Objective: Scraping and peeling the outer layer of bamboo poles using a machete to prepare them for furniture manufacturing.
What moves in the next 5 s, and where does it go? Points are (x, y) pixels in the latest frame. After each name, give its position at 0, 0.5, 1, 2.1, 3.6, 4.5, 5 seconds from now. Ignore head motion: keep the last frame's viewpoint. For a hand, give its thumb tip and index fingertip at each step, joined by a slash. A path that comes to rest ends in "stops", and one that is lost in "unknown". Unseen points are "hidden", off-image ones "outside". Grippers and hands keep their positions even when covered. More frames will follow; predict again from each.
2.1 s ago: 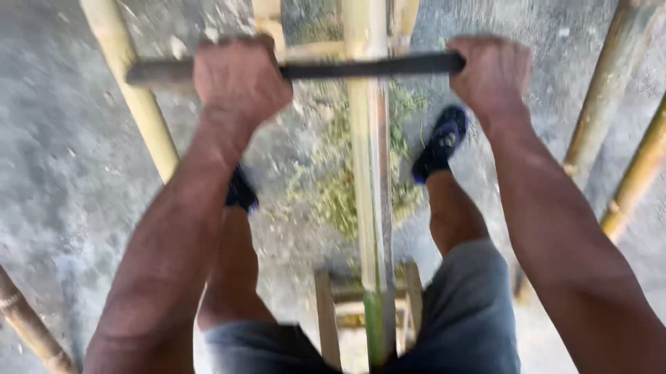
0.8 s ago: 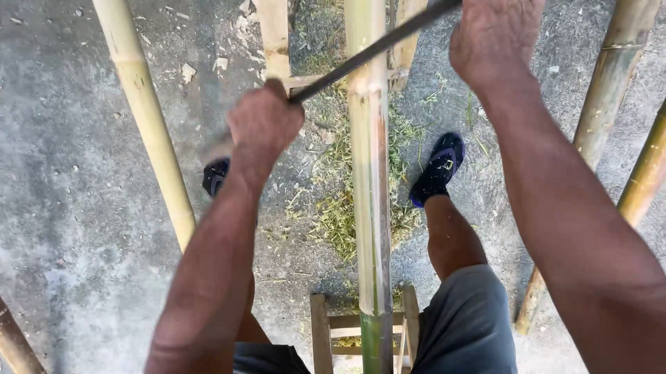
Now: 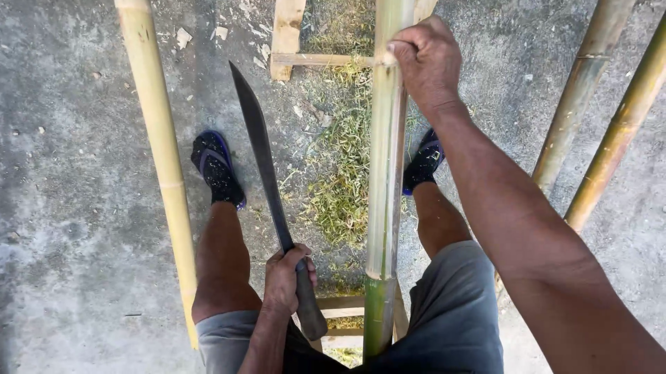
machete with wooden handle: (274, 197) (285, 189) (320, 201) (360, 56) (361, 84) (348, 216) (350, 162)
partly scraped green bamboo pole: (386, 171) (370, 203) stops
left hand: (304, 249)/(307, 252) (313, 233)/(315, 238) (328, 250)/(331, 252) (343, 66)/(318, 71) (337, 92)/(304, 107) (331, 225)/(298, 228) (319, 177)/(291, 179)
right hand: (392, 46)/(396, 48) (433, 132)/(424, 137) (377, 242)/(405, 211) (457, 53)/(492, 39) (447, 86)/(454, 77) (416, 219)/(440, 200) (412, 160)/(438, 146)

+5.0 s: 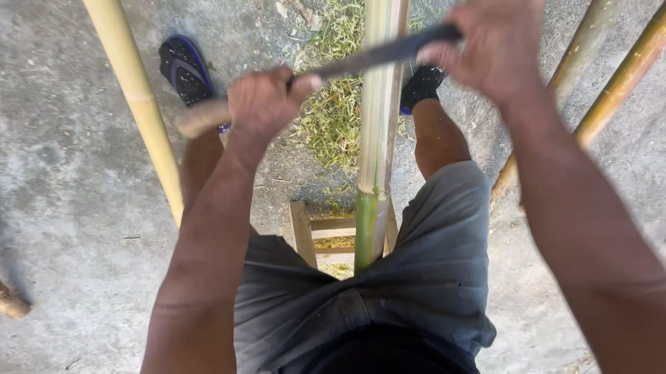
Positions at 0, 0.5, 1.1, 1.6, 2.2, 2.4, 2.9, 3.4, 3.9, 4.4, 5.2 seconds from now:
machete with wooden handle: (349, 65) (331, 14) (335, 159) (342, 14) (342, 148) (343, 92) (342, 110) (356, 137) (365, 115) (367, 136) (366, 164)
left hand: (314, 84)/(284, 93) (310, 33)/(279, 33) (313, 160)/(284, 164) (317, 34)/(290, 48) (318, 148)/(289, 153) (316, 112)/(288, 113) (318, 135)/(293, 137) (328, 143)/(301, 150) (347, 146)/(325, 155) (355, 153)/(325, 158) (360, 167)/(332, 166)

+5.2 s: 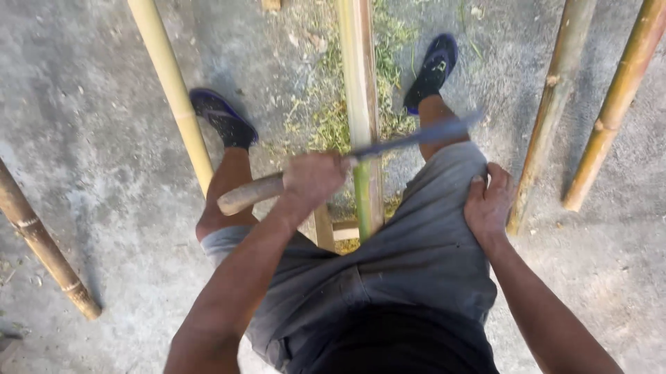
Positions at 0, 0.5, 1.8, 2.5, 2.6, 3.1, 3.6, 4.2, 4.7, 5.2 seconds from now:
machete with wooden handle: (359, 155) (331, 66) (349, 17) (361, 5) outside outside outside (371, 1) (349, 25) outside
partly scraped green bamboo pole: (360, 93) (360, 93) (356, 67) (352, 73) (354, 68) (351, 70) stops
left hand: (353, 157)/(331, 160) (324, 102)/(310, 117) (290, 35)/(279, 38) (291, 22)/(287, 23) (289, 16)/(287, 19) (293, 9)/(288, 4) (284, 6)/(283, 7) (289, 16)/(282, 16) (280, 25)/(273, 27) (277, 2)/(273, 4)
right hand: (476, 174)/(489, 160) (463, 170)/(479, 151) (329, 92)/(360, 61) (327, 94)/(354, 64) (327, 95)/(355, 66) (330, 94)/(360, 62) (329, 99)/(357, 66) (333, 98)/(360, 68) (332, 99)/(355, 69) (338, 108)/(362, 76)

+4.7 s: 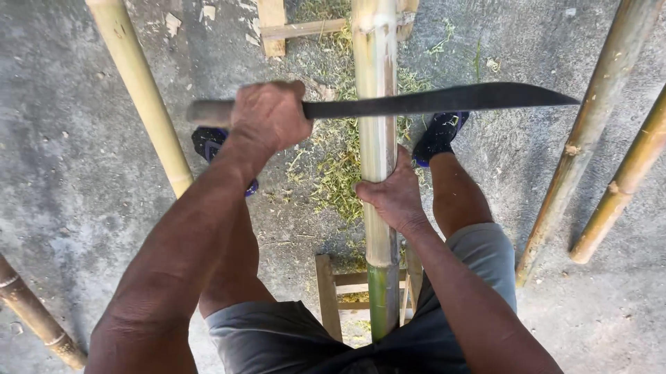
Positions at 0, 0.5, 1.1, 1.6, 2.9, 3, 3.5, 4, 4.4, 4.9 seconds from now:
machete with wooden handle: (380, 106) (377, 60) outside (262, 236) (296, 188) (299, 188) (307, 197) (339, 176) (345, 113) (388, 110)
partly scraped green bamboo pole: (378, 156) (382, 152) (388, 159) (396, 167) (405, 171) (399, 169) (399, 169) (384, 171) stops
left hand: (303, 103)/(294, 102) (301, 82)/(296, 79) (288, 64)/(277, 61) (311, 299)/(310, 297) (315, 258)/(318, 260) (315, 257)/(318, 258) (317, 252)/(319, 257) (310, 224)/(306, 220) (288, 129)/(278, 132) (314, 123)/(311, 119)
right hand: (358, 188)/(383, 150) (364, 197)/(390, 158) (370, 191)/(395, 153) (385, 261)/(378, 234) (435, 80)/(435, 70) (416, 100)/(429, 70) (394, 9)/(393, 15) (361, 190)/(402, 140) (368, 195)/(389, 159) (365, 201)/(396, 159)

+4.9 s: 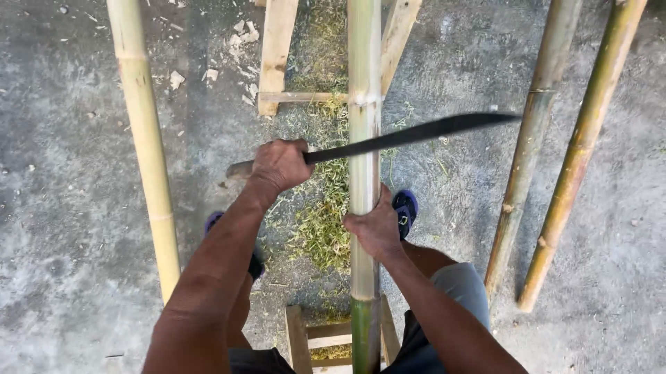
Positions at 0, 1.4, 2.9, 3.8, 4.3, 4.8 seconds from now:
machete with wooden handle: (364, 146) (359, 106) (256, 290) (290, 262) (294, 298) (231, 342)
partly scraped green bamboo pole: (364, 192) (361, 183) (355, 155) (355, 165) (352, 171) (352, 171)
left hand: (304, 156)/(301, 154) (305, 138)/(301, 140) (294, 329)/(297, 328) (319, 291)/(315, 290) (321, 313)/(319, 309) (274, 354)/(270, 343)
right hand: (348, 220)/(372, 185) (351, 214)/(378, 178) (362, 252)/(365, 222) (371, 246)/(386, 221) (497, 328)/(490, 328) (480, 334)/(470, 323)

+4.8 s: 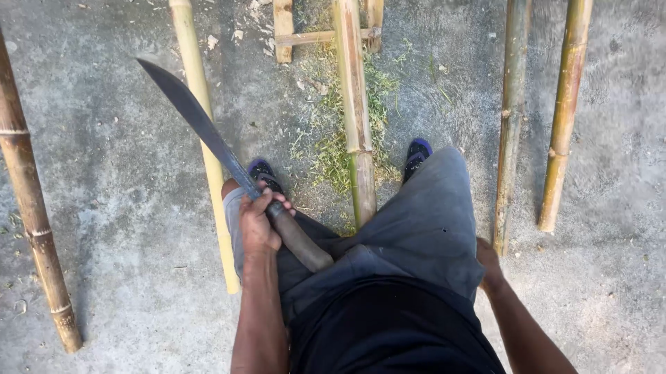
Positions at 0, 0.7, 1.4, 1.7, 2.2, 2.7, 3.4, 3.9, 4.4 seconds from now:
machete with wooden handle: (239, 175) (248, 175) (182, 120) (224, 117) (311, 63) outside outside (320, 31) (329, 107)
left hand: (271, 190)/(269, 186) (269, 184)/(268, 184) (200, 151)/(217, 155) (221, 151)/(231, 172) (290, 74)/(280, 89) outside/(283, 10) outside/(291, 3) (310, 31)/(289, 46) (324, 108)/(303, 120)
right hand: (471, 240)/(463, 237) (447, 171)/(458, 160) (439, 162)/(449, 157) (407, 133)/(407, 125) (359, 50)/(365, 45) unknown

